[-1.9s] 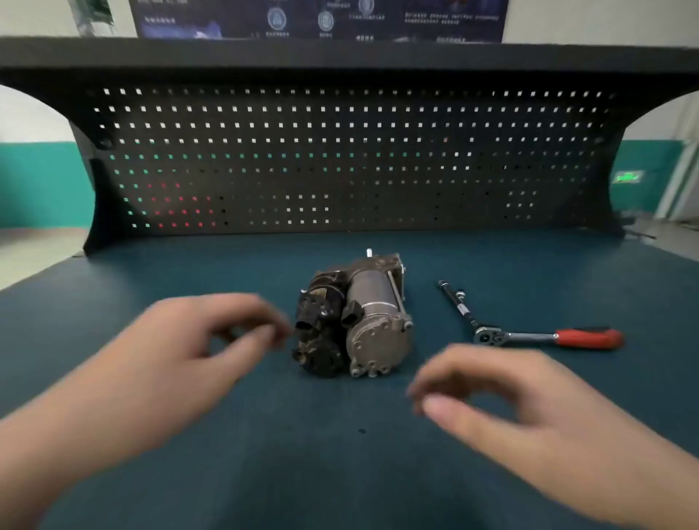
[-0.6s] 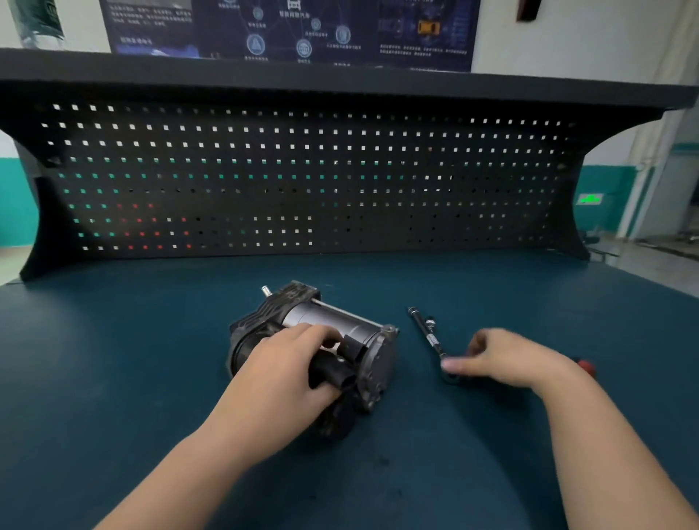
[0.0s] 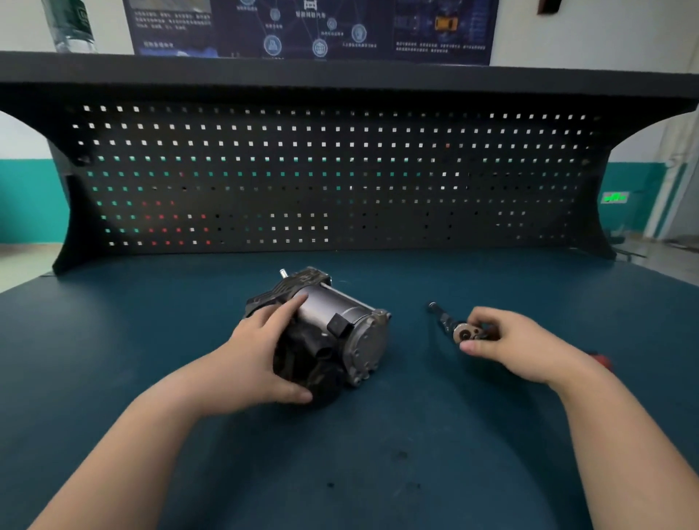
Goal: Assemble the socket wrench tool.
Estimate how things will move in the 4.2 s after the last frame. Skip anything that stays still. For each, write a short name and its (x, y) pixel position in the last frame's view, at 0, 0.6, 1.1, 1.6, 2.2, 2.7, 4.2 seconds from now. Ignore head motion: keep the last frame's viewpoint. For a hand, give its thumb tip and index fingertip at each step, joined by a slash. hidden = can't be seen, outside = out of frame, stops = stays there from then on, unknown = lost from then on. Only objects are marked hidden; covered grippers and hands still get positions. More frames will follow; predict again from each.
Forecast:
red-handled ratchet wrench: (530, 348) (520, 311) (527, 319) (512, 348) (586, 325) (508, 360) (484, 345)
chrome extension bar: (447, 321) (490, 223) (435, 275) (390, 272) (304, 254) (399, 307) (459, 315)
chrome bit socket: (433, 307) (444, 217) (330, 292) hidden hidden (351, 390) (403, 346)
left hand: (314, 396)/(309, 290) (246, 339)/(289, 308) (317, 284)/(332, 254) (377, 288)/(338, 294) (290, 262)/(292, 259) (394, 330)/(413, 316) (412, 354)/(411, 347)
right hand: (456, 345)/(469, 342) (534, 229)/(529, 253) (556, 216)/(506, 282) (478, 259)/(448, 248) (579, 229)/(556, 209) (423, 331)/(424, 324) (443, 288)/(450, 296)

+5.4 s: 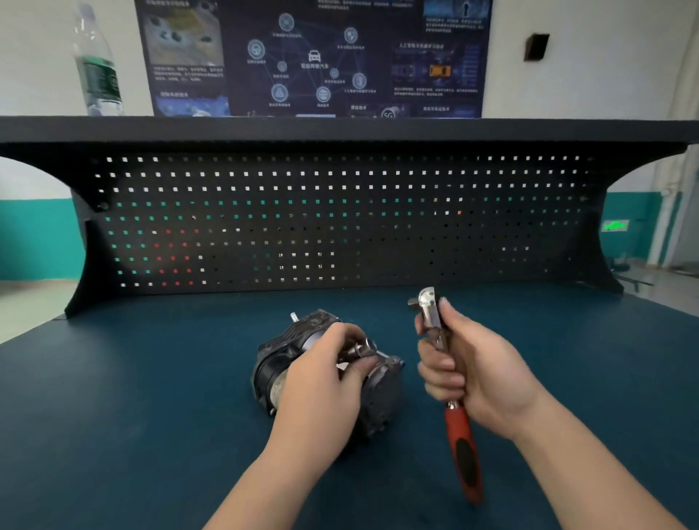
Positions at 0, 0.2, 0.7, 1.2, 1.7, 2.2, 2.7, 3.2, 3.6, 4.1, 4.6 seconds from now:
black and silver motor: (325, 374) (325, 374) (325, 374) (325, 374) (341, 385) (334, 389) (352, 401) (327, 423) (325, 408) stops
red-handled ratchet wrench: (451, 393) (453, 413) (461, 418) (466, 440) (465, 416) (474, 399) (525, 442) (526, 449) (505, 359) (508, 372) (507, 360)
chrome bit socket: hidden hidden hidden hidden (430, 418) (430, 418) (430, 418) (501, 448) (479, 357) (473, 364) (470, 367)
chrome bit socket: (363, 350) (369, 349) (383, 355) (384, 365) (385, 345) (402, 330) (454, 356) (456, 392) (458, 335) hidden hidden
left hand: (374, 359)/(374, 347) (381, 362)/(380, 344) (396, 367)/(401, 354) (405, 372)/(385, 370) (302, 333)/(311, 360) (375, 380)/(353, 417) (429, 450)/(385, 418) (438, 441)/(382, 430) (441, 446)/(395, 399) (438, 448)/(394, 404) (438, 445)/(393, 405)
right hand: (433, 301)/(420, 336) (445, 310)/(430, 356) (419, 344)/(424, 387) (419, 340)/(421, 403) (407, 346)/(409, 358) (415, 306)/(406, 325) (464, 409)/(481, 396) (471, 431)/(485, 433) (465, 357)/(487, 351) (461, 358)/(487, 358) (449, 347)/(484, 347)

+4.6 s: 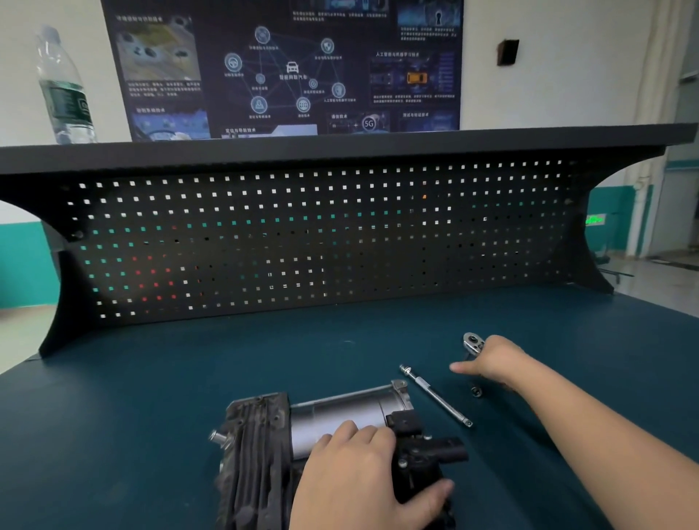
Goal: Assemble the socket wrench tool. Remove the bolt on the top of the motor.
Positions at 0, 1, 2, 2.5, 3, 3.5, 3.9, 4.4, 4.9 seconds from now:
black and silver motor: (330, 457) (332, 469) (331, 483) (333, 477) stops
red-handled ratchet wrench: (511, 377) (493, 396) (562, 433) (540, 423) (538, 420) (456, 369) (549, 527) outside outside
chrome bit socket: hidden (403, 428) (397, 450) (404, 431) (407, 432) (399, 429) hidden hidden hidden
left hand: (456, 495)/(402, 443) (438, 486)/(413, 424) (373, 448)/(397, 427) (414, 433)/(423, 422) (417, 429)/(431, 424) (408, 424)/(423, 430) (409, 439)/(428, 426) (407, 439)/(422, 461) (425, 463)/(415, 459)
right hand: (451, 367)/(487, 366) (410, 404)/(394, 395) (376, 422)/(427, 426) (449, 429)/(440, 379) (609, 366)/(587, 397) (474, 335)/(491, 349) (521, 483)/(539, 503) (326, 513)/outside (338, 512)/(378, 520)

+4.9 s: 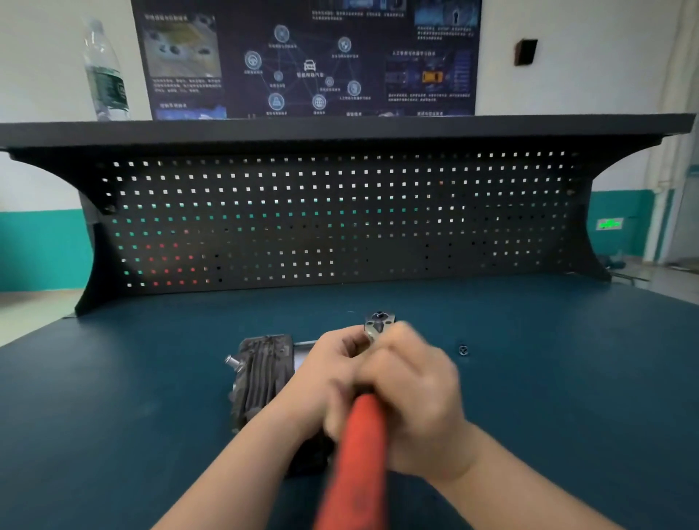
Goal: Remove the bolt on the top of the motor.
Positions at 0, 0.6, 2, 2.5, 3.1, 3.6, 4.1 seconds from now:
red-handled ratchet wrench: (368, 399) (501, 325) (500, 314) (502, 327) (386, 391) (496, 312) (488, 298)
left hand: (401, 367)/(392, 362) (392, 331)/(411, 337) (396, 332)/(410, 333) (400, 336)/(410, 333) (393, 350)/(397, 356) (392, 330)/(408, 336) (401, 335)/(405, 326)
right hand: (324, 367)/(355, 379) (463, 307)/(464, 317) (470, 304)/(473, 314) (461, 294)/(456, 320) (353, 342)/(377, 361) (469, 284)/(482, 308) (459, 268)/(468, 294)

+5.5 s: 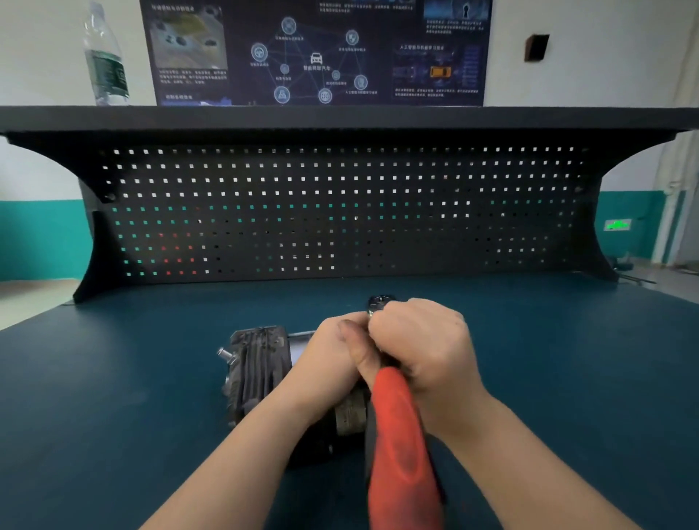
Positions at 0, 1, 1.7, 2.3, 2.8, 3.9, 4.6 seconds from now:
red-handled ratchet wrench: (390, 382) (476, 332) (500, 306) (484, 334) (420, 371) (490, 292) (490, 293)
left hand: (400, 325)/(413, 356) (403, 328)/(412, 331) (395, 332)/(402, 329) (395, 332)/(406, 337) (398, 332)/(395, 342) (394, 322)/(402, 330) (396, 324)/(399, 324)
right hand: (353, 309)/(392, 355) (401, 281)/(437, 328) (423, 266)/(452, 313) (404, 280)/(430, 331) (363, 302)/(397, 338) (450, 262)/(473, 291) (450, 259)/(463, 281)

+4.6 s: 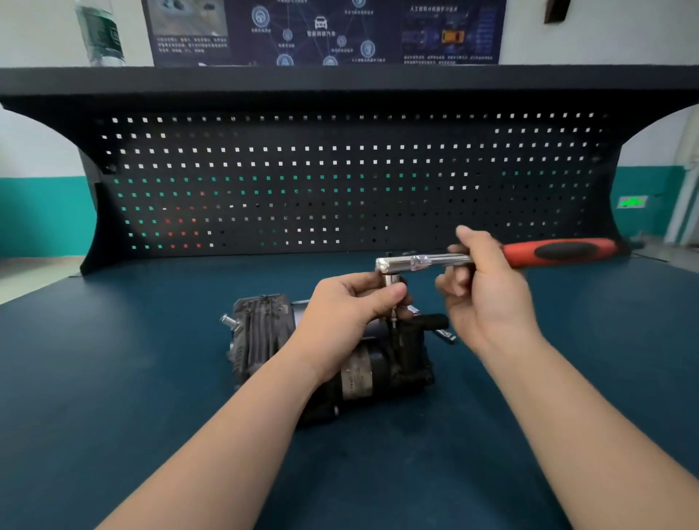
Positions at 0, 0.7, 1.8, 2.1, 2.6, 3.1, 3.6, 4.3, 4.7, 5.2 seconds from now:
red-handled ratchet wrench: (500, 256) (502, 261) (487, 280) (488, 260) (499, 253) (507, 248) (476, 291) (496, 256) (502, 239) (453, 291)
left hand: (401, 289)/(405, 289) (395, 285)/(407, 289) (402, 291)/(417, 286) (415, 295)/(403, 288) (401, 287)/(407, 287) (405, 284)/(410, 285) (405, 293)/(410, 295) (408, 286)/(398, 291) (400, 287)/(412, 288) (408, 271)/(412, 297)
right hand: (459, 222)/(472, 244) (462, 225)/(469, 250) (412, 237)/(436, 283) (449, 234)/(464, 257) (454, 223)/(478, 255) (455, 214)/(466, 258) (401, 243)/(430, 285) (454, 222)/(471, 247) (447, 213)/(476, 249) (388, 240)/(431, 290)

